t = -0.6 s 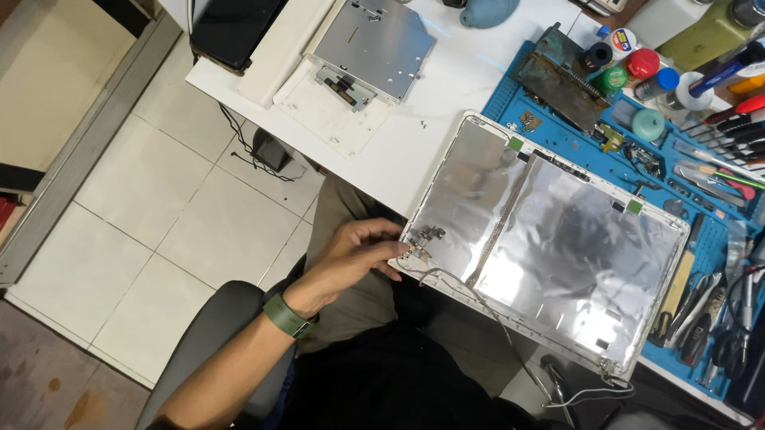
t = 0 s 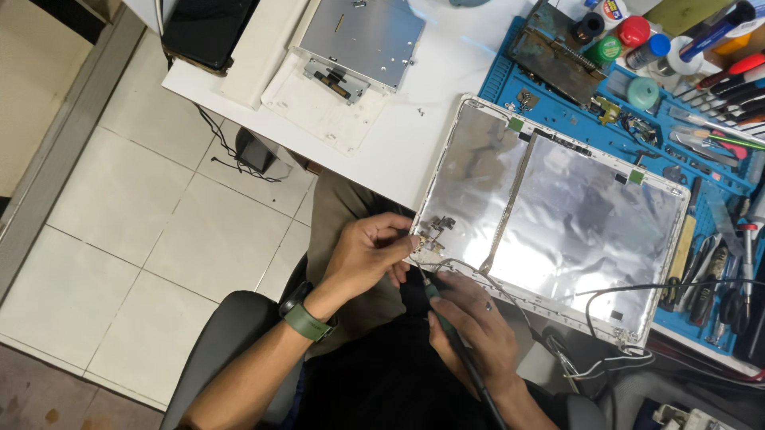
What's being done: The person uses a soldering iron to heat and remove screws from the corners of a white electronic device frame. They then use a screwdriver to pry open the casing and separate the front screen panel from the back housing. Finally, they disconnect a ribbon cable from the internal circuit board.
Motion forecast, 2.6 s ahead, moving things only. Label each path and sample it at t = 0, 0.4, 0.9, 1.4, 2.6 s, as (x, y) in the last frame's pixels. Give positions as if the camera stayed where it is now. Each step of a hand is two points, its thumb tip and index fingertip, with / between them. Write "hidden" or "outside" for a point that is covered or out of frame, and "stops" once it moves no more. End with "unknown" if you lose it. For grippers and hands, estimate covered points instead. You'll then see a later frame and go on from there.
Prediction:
green-handled soldering iron: (447, 325) (452, 308) (454, 303) (455, 304) (469, 292)
right hand: (429, 315)/(433, 305) (429, 298)/(431, 291) (434, 297)/(434, 289) (436, 303)/(437, 286) (448, 286)/(447, 273)

